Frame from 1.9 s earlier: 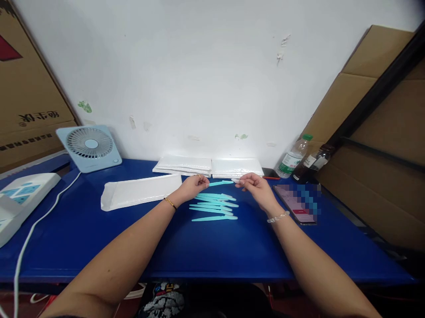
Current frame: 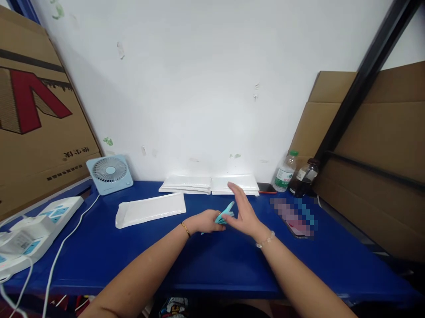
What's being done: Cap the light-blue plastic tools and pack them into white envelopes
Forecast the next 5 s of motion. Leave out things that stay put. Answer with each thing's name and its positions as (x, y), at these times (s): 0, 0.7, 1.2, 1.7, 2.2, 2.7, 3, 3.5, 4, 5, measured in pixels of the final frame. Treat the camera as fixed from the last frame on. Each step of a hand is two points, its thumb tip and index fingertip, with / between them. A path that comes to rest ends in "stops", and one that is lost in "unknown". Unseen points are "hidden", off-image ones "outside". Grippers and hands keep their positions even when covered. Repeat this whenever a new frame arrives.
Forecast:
white padded envelope: (151, 209) (151, 209) (153, 219) (176, 244) (186, 223) (182, 226) (185, 225) (191, 225) (200, 224) (230, 215)
bunch of light-blue plastic tools: (224, 215) (212, 219) (248, 222) (243, 222) (237, 221) (219, 221) (221, 222) (218, 229) hidden hidden
left hand: (226, 229)/(222, 227) (218, 227)/(214, 220) (139, 215)/(139, 206) (152, 260)/(191, 219) (210, 242)/(218, 206) (210, 232)/(216, 202) (208, 237)/(213, 203) (175, 247)/(183, 209) (185, 240)/(186, 209) (220, 214)/(224, 211)
right hand: (221, 214)/(223, 188) (220, 214)/(217, 215) (244, 224)/(241, 221) unknown

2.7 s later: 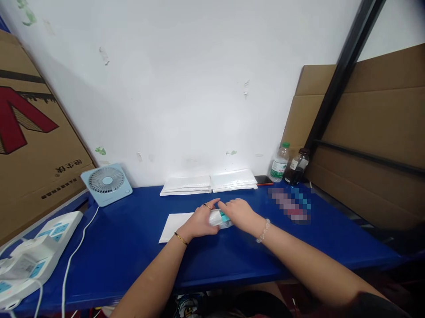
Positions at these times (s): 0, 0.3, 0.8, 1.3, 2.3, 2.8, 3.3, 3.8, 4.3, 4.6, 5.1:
white padded envelope: (189, 227) (192, 226) (198, 225) (206, 223) (235, 211) (216, 213) (223, 184) (230, 179) (233, 177) stops
white padded envelope: (187, 184) (187, 184) (187, 184) (187, 184) (187, 184) (187, 184) (187, 184) (187, 184) (188, 194) (200, 203) (202, 196)
left hand: (217, 229)/(219, 200) (216, 234)/(216, 201) (185, 248)/(188, 210) (194, 240)/(191, 210) (225, 211)/(229, 207) (218, 213)/(224, 217) (208, 199)/(221, 202) (190, 193)/(197, 193) (187, 190)/(192, 189) (185, 190)/(184, 188) (193, 182)/(191, 177)
right hand: (230, 212)/(223, 208) (233, 226)/(221, 206) (234, 202)/(225, 201) (227, 217)/(229, 216) (236, 169)/(234, 171) (243, 188)/(250, 165) (242, 168)/(240, 169) (228, 174)/(230, 168) (212, 199)/(207, 199) (229, 217)/(220, 204) (232, 228)/(225, 197)

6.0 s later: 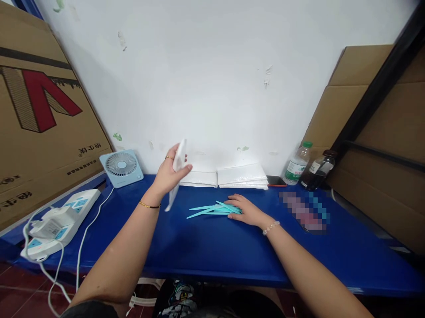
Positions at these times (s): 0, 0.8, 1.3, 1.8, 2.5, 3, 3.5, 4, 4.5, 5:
white padded envelope: (177, 172) (156, 204) stops
bunch of light-blue plastic tools: (216, 209) (223, 220) stops
light-blue plastic tool: hidden (218, 206) (220, 200) (221, 198) (220, 198) (220, 198) (220, 198) (220, 198) hidden hidden
light-blue plastic tool: hidden hidden hidden hidden hidden hidden (228, 213) (229, 207) (227, 201) hidden
left hand: (191, 168)/(183, 148) (201, 221)/(201, 220) (212, 204)/(212, 205) (214, 200)/(214, 197) (214, 202)/(213, 201) (220, 214)/(215, 212) (214, 200)/(212, 201) (220, 211)/(220, 211) (217, 202)/(215, 202) (216, 201)/(217, 195)
right hand: (230, 217)/(224, 203) (237, 210)/(234, 208) (237, 200)/(234, 201) (239, 196)/(239, 196) (239, 198)/(241, 198) (237, 212)/(239, 212) (241, 200)/(243, 201) (241, 210)/(240, 211) (241, 202)/(241, 204) (241, 221)/(242, 217)

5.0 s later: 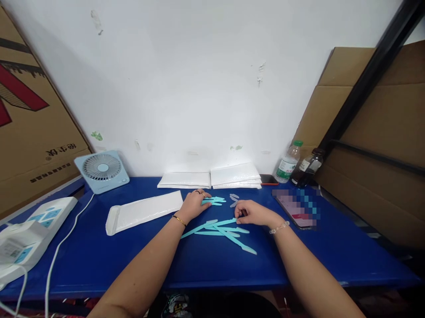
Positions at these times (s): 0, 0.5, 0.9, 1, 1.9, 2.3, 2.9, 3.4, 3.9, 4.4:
light-blue plastic tool: (224, 222) (225, 204) (225, 203) (225, 203) hidden hidden hidden hidden hidden hidden
light-blue plastic tool: (198, 228) (198, 228) (198, 228) (198, 228) (212, 213) (214, 201) hidden hidden hidden hidden
light-blue plastic tool: hidden hidden hidden (229, 228) (229, 228) (229, 228) (227, 210) hidden hidden hidden
light-blue plastic tool: hidden hidden hidden hidden (220, 232) (220, 232) (220, 232) (225, 236) (223, 207) hidden
left hand: (211, 203)/(211, 197) (216, 207)/(208, 213) (211, 200)/(209, 205) (213, 203)/(210, 206) (205, 218)/(203, 218) (210, 204)/(209, 201) (218, 211)/(215, 212) (217, 228)/(217, 219) (215, 208)/(212, 208) (226, 244)/(226, 236)
right hand: (237, 224)/(238, 220) (239, 205)/(240, 206) (239, 205)/(240, 205) (237, 205)/(239, 205) (225, 208)/(226, 211) (234, 198)/(237, 204) (234, 214)/(235, 214) (239, 197)/(237, 195) (232, 208)/(232, 213) (239, 196)/(237, 194)

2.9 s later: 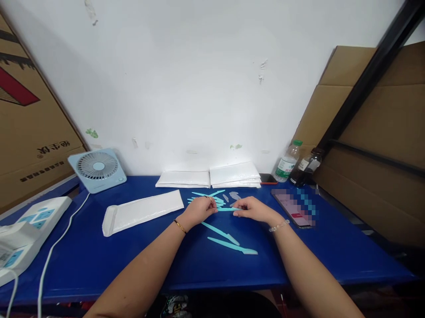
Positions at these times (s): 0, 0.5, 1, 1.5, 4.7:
light-blue plastic tool: (221, 232) (224, 236) (222, 207) hidden hidden
light-blue plastic tool: (233, 246) (233, 246) (233, 246) (239, 246) (226, 188)
left hand: (217, 211)/(215, 211) (217, 227)/(217, 218) (214, 207)/(211, 208) (226, 244)/(226, 236) unknown
right hand: (234, 213)/(234, 214) (239, 197)/(236, 194) (231, 208)/(231, 213) (239, 196)/(236, 194) (235, 192)/(234, 195)

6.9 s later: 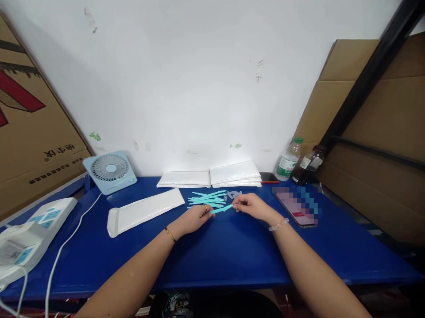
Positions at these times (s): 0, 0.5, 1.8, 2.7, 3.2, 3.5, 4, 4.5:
light-blue plastic tool: (222, 209) (213, 202) (218, 203) (216, 225) stops
light-blue plastic tool: hidden hidden hidden (210, 201) (215, 203) (220, 217) (213, 216) (213, 216)
left hand: (212, 212)/(213, 219) (209, 207)/(209, 215) (209, 207)/(208, 214) (203, 201)/(201, 206) (206, 202)/(204, 207) (210, 212)/(208, 215) (201, 203)/(200, 205) (203, 200)/(202, 204)
right hand: (236, 206)/(234, 208) (242, 206)/(240, 207) (230, 202)/(229, 202) (235, 202)/(234, 204) (229, 202)/(227, 203) (231, 212)/(229, 212) (246, 199)/(242, 197) (235, 198)/(232, 193)

